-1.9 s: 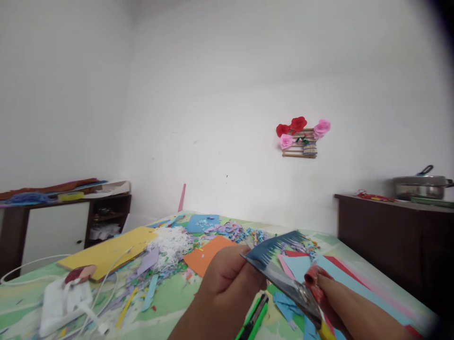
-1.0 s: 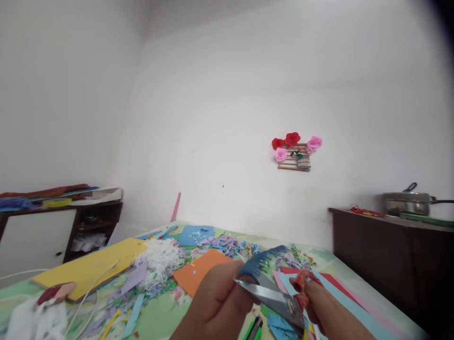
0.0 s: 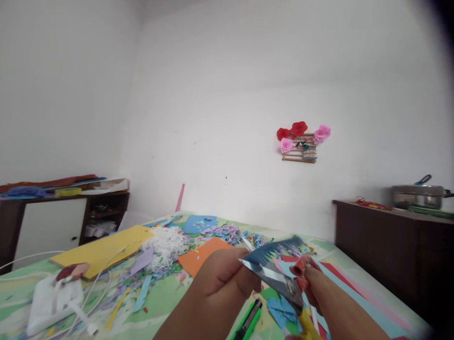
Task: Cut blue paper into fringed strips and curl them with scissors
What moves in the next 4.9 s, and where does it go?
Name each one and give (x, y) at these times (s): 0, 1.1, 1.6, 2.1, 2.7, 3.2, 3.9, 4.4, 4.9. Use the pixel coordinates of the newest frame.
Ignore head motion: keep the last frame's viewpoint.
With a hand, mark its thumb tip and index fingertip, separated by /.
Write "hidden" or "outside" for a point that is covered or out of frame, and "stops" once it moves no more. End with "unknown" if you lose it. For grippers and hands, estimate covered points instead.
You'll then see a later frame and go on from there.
scissors with red and yellow handles: (294, 290) hidden hidden (321, 265) (412, 270) (342, 284) (337, 305) outside outside
fringed blue paper strip: (268, 252) (268, 270) (270, 246) (257, 233) (330, 297) (292, 306) (265, 260) (282, 304) (284, 329)
left hand: (267, 263)/(261, 294) (273, 270)/(262, 300) (265, 259)/(251, 293) (247, 249)/(235, 273) (285, 293)/(279, 320) (283, 292)/(295, 304) (277, 270)/(276, 266) (301, 323)/(319, 338) outside

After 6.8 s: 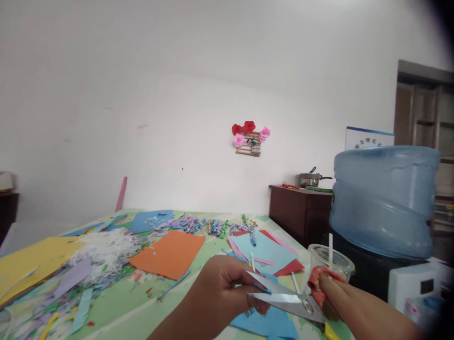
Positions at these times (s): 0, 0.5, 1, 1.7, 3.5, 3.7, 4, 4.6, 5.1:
scissors with red and yellow handles: (307, 306) (310, 318) (314, 317) (321, 316) hidden (308, 301) (303, 292) (275, 255) (275, 256)
fringed blue paper strip: (254, 291) (256, 303) (258, 285) (264, 296) (248, 262) (248, 262) (248, 262) hidden hidden
wide blue paper strip: (261, 322) (261, 322) (261, 322) (261, 322) (261, 322) (261, 322) (259, 262) (264, 282) (267, 281)
left hand: (259, 299)/(270, 304) (263, 304)/(271, 312) (268, 315)/(271, 313) (265, 308)/(279, 323) (238, 251)/(248, 246) (241, 255)/(249, 247) (256, 301)/(245, 295) (252, 331)/(246, 312) (251, 332)/(248, 310)
right hand: (336, 331)/(311, 284) outside/(308, 295) unknown

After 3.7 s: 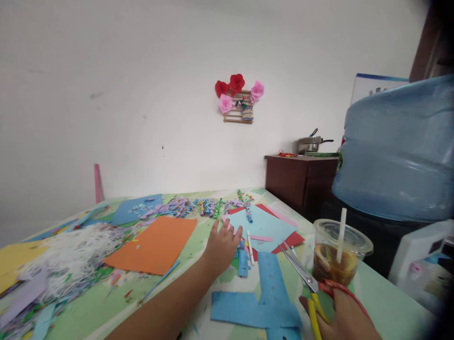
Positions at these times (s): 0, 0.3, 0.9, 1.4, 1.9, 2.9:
scissors with red and yellow handles: (311, 282) (307, 275) (273, 243) (274, 244) (263, 250) (280, 240)
wide blue paper strip: (254, 310) (256, 316) (257, 319) (255, 316) (246, 319) (220, 232)
left hand: (234, 242)/(243, 230) (253, 292)/(240, 284) (249, 327)/(242, 302) (247, 327)/(245, 299) (249, 336)/(249, 305) (227, 231)/(223, 236)
right hand: (305, 295)/(319, 289) (301, 287)/(315, 280) (268, 255)/(284, 259) (265, 258)/(272, 259) (252, 261)/(261, 263) (254, 249)/(261, 249)

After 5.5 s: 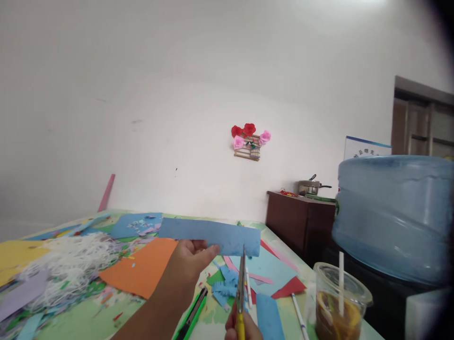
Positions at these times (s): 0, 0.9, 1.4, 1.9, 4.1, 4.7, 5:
scissors with red and yellow handles: hidden (247, 295) (256, 285) (275, 283) (222, 316) (220, 323) (220, 324)
wide blue paper strip: (210, 234) (205, 232) (209, 232) (229, 258) (228, 238) (235, 246) (238, 248)
left hand: (217, 242)/(209, 243) (203, 228)/(203, 228) (209, 231)/(206, 230) (234, 261)/(229, 259) (205, 239)/(207, 239) (213, 247)/(215, 248) (215, 248)/(217, 251)

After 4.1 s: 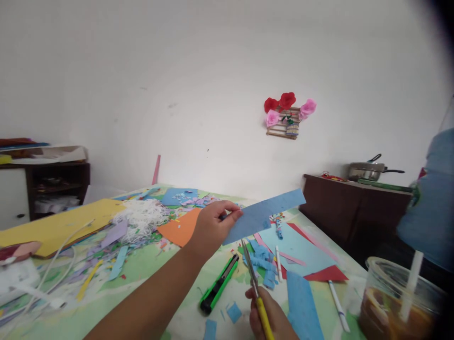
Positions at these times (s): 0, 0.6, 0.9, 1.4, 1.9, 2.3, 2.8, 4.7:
scissors with red and yellow handles: (254, 282) (253, 288) (254, 288) (252, 289) (253, 291) (252, 290) hidden (273, 278)
wide blue paper strip: (262, 214) (271, 223) (274, 225) (279, 230) (277, 231) (277, 231) (279, 231) (307, 228)
left hand: (239, 212)/(241, 213) (248, 221)/(250, 223) (250, 222)/(252, 225) (254, 224)/(252, 225) (255, 224)/(252, 226) (255, 224)/(253, 226) (255, 224)/(252, 225) (270, 236)/(271, 246)
right hand: (247, 312)/(244, 297) (246, 315)/(242, 302) (246, 316)/(243, 306) (240, 318)/(239, 307) (241, 319)/(240, 311) (241, 321)/(244, 317) unknown

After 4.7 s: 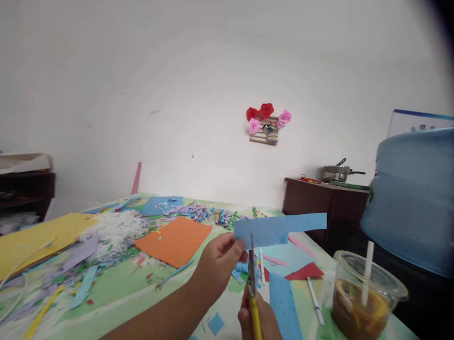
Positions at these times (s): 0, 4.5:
scissors with red and yellow handles: (251, 281) (257, 273)
wide blue paper strip: (277, 229) (213, 209)
left hand: (245, 239)/(246, 249) (209, 207)/(204, 218)
right hand: (239, 306)/(239, 309) (252, 299)/(253, 284)

